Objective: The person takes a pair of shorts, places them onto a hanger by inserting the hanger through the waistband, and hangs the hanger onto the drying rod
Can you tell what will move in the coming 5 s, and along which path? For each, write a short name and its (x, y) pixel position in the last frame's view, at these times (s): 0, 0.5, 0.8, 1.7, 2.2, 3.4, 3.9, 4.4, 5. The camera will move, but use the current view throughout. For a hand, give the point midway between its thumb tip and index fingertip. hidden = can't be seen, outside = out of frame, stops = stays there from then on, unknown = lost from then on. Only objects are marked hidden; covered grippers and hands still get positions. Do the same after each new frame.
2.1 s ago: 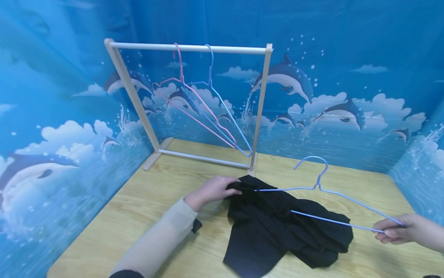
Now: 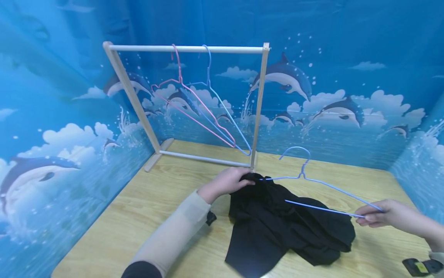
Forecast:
light blue wire hanger: (302, 181) (294, 181) (291, 180) (285, 180) (284, 181) (278, 172) stops
right hand: (360, 216) (354, 214) (351, 213) (343, 211) (340, 213) (350, 211) (356, 232) (348, 239) (336, 239)

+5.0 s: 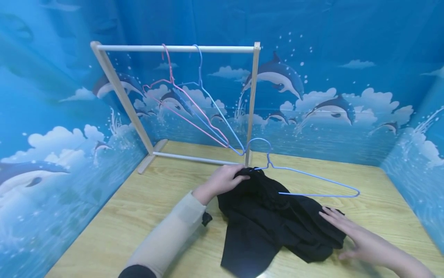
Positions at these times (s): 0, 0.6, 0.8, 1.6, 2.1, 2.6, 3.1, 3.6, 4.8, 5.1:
black shorts: (273, 218) (274, 218) (274, 218) (275, 217) (276, 217) (278, 217) (280, 217) (281, 217) stops
right hand: (329, 237) (321, 237) (321, 236) (333, 220) (337, 218) (345, 207) (351, 200) (355, 195) (341, 177) (335, 178)

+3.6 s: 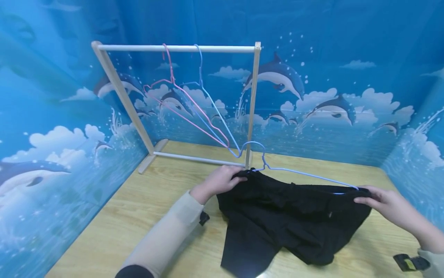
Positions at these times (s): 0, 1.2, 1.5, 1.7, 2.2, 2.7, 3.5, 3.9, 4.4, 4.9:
light blue wire hanger: (266, 170) (274, 172) (275, 171) (276, 170) (279, 173) (280, 172) (289, 167) (292, 166) (298, 164) (303, 163)
left hand: (243, 175) (248, 178) (250, 177) (251, 177) (253, 179) (255, 179) (250, 175) (247, 174) (243, 173) (241, 172)
right hand: (355, 196) (342, 177) (335, 179) (331, 184) (328, 191) (330, 188) (337, 188) (339, 186) (346, 185) (351, 184)

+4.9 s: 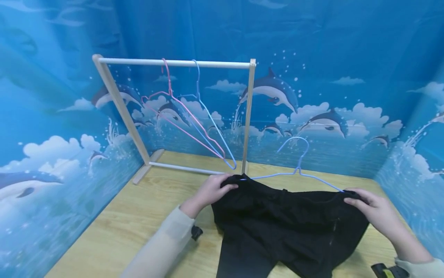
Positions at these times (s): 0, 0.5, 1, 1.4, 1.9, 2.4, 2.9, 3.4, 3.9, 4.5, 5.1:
black shorts: (285, 228) (284, 226) (284, 227) (284, 225) (284, 224) (284, 223) (285, 218) (286, 213) (285, 208) (279, 199) (275, 191)
light blue wire hanger: (298, 173) (297, 173) (295, 173) (294, 170) (297, 168) (293, 165) (295, 156) (299, 149) (293, 140) (289, 126) (281, 114)
left hand: (236, 182) (235, 185) (234, 184) (231, 180) (232, 179) (231, 179) (224, 173) (221, 175) (221, 181) (214, 176) (211, 165)
right hand: (345, 194) (344, 191) (343, 192) (343, 193) (349, 196) (350, 193) (355, 183) (361, 177) (358, 168) (356, 156) (350, 144)

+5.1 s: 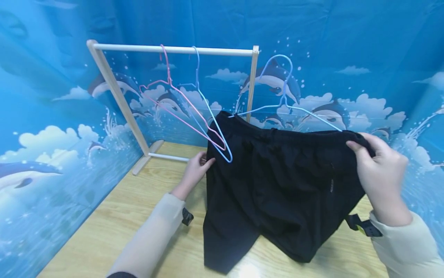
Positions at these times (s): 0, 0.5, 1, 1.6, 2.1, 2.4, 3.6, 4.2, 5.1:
black shorts: (276, 184) (271, 175) (265, 167) (258, 157) (256, 156) (256, 157) (251, 163) (250, 165) (248, 167)
light blue wire hanger: (284, 105) (278, 94) (271, 84) (264, 70) (260, 67) (255, 68) (249, 81) (246, 86) (244, 90)
left hand: (212, 157) (208, 149) (205, 142) (199, 147) (196, 144) (197, 144) (194, 150) (193, 151) (190, 151)
right hand: (354, 137) (348, 122) (342, 109) (334, 93) (329, 90) (325, 89) (307, 102) (302, 110) (295, 119)

